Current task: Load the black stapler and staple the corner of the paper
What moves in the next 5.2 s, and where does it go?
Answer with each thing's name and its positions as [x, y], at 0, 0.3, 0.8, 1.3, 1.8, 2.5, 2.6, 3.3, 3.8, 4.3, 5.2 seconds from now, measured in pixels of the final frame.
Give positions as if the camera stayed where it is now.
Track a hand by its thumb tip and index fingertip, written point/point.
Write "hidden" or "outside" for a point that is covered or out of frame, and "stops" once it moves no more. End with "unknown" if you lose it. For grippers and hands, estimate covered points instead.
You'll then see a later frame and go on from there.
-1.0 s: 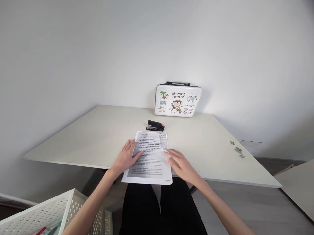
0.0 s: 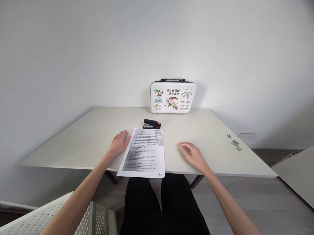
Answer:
black stapler with orange button: [152, 124] [152, 124] [152, 124] [152, 124] [152, 124] [152, 124] [152, 124] [152, 124] [154, 124] [183, 135] [190, 142]
left hand: [130, 136]/[129, 133] [131, 138]/[128, 132] [129, 138]/[129, 133] [129, 138]/[129, 133] [127, 137]/[129, 133] [127, 137]/[129, 133] [127, 137]/[129, 133] [127, 137]/[128, 134] [130, 139]/[129, 134] [130, 136]/[130, 132] [177, 145]/[179, 141]
right hand: [181, 147]/[178, 148] [181, 147]/[178, 147] [181, 146]/[178, 147] [181, 146]/[178, 147] [182, 146]/[178, 147] [182, 146]/[179, 147] [182, 147]/[179, 147] [179, 143]/[176, 144] [157, 126]/[156, 122] [187, 137]/[185, 134] [201, 138]/[198, 131]

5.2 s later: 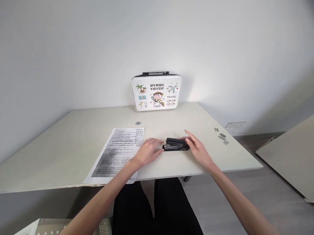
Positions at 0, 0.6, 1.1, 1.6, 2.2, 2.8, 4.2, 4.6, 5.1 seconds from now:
strip of staples: [138, 123] [138, 123] [138, 123] [138, 124] [138, 126] hidden [160, 146] stops
left hand: [163, 149]/[164, 144] [161, 148]/[158, 146] [137, 126]/[136, 121] [140, 125]/[141, 122] [138, 127]/[136, 126] [139, 128]/[136, 128] [160, 146]/[161, 146] stops
right hand: [187, 139]/[184, 131] [186, 140]/[181, 139] stops

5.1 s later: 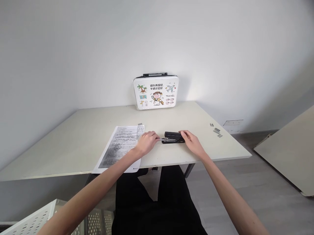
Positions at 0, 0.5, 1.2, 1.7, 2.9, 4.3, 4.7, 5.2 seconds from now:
printed paper sheets: [122, 147] [122, 147] [122, 147] [122, 148] [146, 156] [153, 155] stops
black stapler with orange button: [174, 137] [176, 143] [175, 143] [175, 144] [175, 143] [171, 142] [172, 144] [173, 146]
left hand: [160, 138]/[160, 140] [160, 151]/[159, 148] [167, 149]/[164, 142] [125, 179]/[128, 155] [158, 179]/[161, 157] [172, 153]/[170, 139] stops
right hand: [182, 132]/[179, 134] [176, 142]/[175, 138] [175, 144]/[175, 140] [175, 144]/[174, 141] [176, 137]/[173, 137] [158, 133]/[159, 134] stops

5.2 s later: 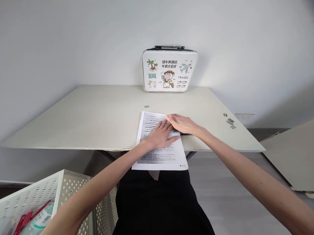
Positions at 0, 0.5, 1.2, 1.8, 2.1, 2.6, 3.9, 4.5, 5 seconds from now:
printed paper sheets: [159, 139] [160, 139] [158, 139] [157, 140] [165, 140] [200, 117] stops
black stapler with orange button: [181, 131] [179, 129] [178, 127] [200, 131] [203, 130] [216, 129] [161, 126] [162, 126] [156, 128]
left hand: [180, 138]/[176, 125] [181, 138]/[178, 123] [177, 136]/[174, 121] [150, 142]/[153, 131] [148, 155]/[157, 140] [192, 129]/[192, 120] [139, 126]/[141, 124] [131, 116]/[136, 118] [140, 119]/[147, 118]
right hand: [167, 116]/[166, 120] [166, 121]/[164, 122] [171, 119]/[168, 118] [200, 134]/[202, 132] [203, 132]/[205, 131] [217, 133]/[219, 130] [171, 120]/[165, 120] [164, 129]/[163, 124] [164, 130]/[154, 132]

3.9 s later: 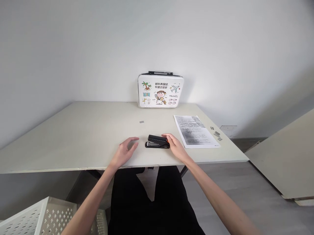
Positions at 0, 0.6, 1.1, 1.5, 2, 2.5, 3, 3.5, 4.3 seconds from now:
black stapler with orange button: [158, 142] [159, 141] [154, 143] [161, 137] [153, 137] [140, 129] [135, 120] stops
strip of staples: hidden hidden hidden hidden hidden hidden [130, 143] [169, 137] hidden
left hand: [137, 142]/[139, 140] [129, 133]/[134, 134] [138, 135]/[144, 135] [142, 141]/[140, 133] [141, 145]/[140, 133] [125, 139]/[126, 137] [124, 135]/[133, 132] [148, 133]/[153, 135] [130, 135]/[131, 137]
right hand: [167, 135]/[161, 136] [161, 144]/[160, 140] [161, 146]/[152, 148] [163, 142]/[163, 136] [154, 140]/[156, 136] [140, 130]/[143, 127] [135, 132]/[134, 129] [172, 138]/[172, 139] unknown

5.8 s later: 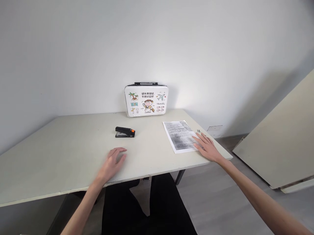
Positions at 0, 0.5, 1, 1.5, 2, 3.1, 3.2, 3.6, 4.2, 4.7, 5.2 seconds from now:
printed paper sheets: [182, 136] [179, 135] [166, 148] [135, 163] [123, 163] [114, 161] stops
black stapler with orange button: [125, 133] [125, 133] [125, 133] [125, 133] [125, 133] [125, 133] [125, 133] [125, 133] [124, 129] [129, 124] [159, 149]
left hand: [125, 154]/[126, 151] [132, 146]/[132, 141] [130, 141]/[129, 137] [123, 147]/[121, 141] [114, 155]/[112, 147] [98, 152]/[98, 148] [98, 152]/[98, 148] [105, 146]/[105, 142] [123, 129]/[123, 127] [125, 126]/[128, 122] [156, 150]/[157, 146]
right hand: [196, 145]/[192, 137] [189, 150]/[184, 143] [182, 161]/[175, 155] [149, 177]/[144, 172] [147, 168]/[141, 162] [177, 149]/[175, 151] [177, 149]/[175, 151] [177, 150]/[176, 151] [176, 148]/[176, 150] stops

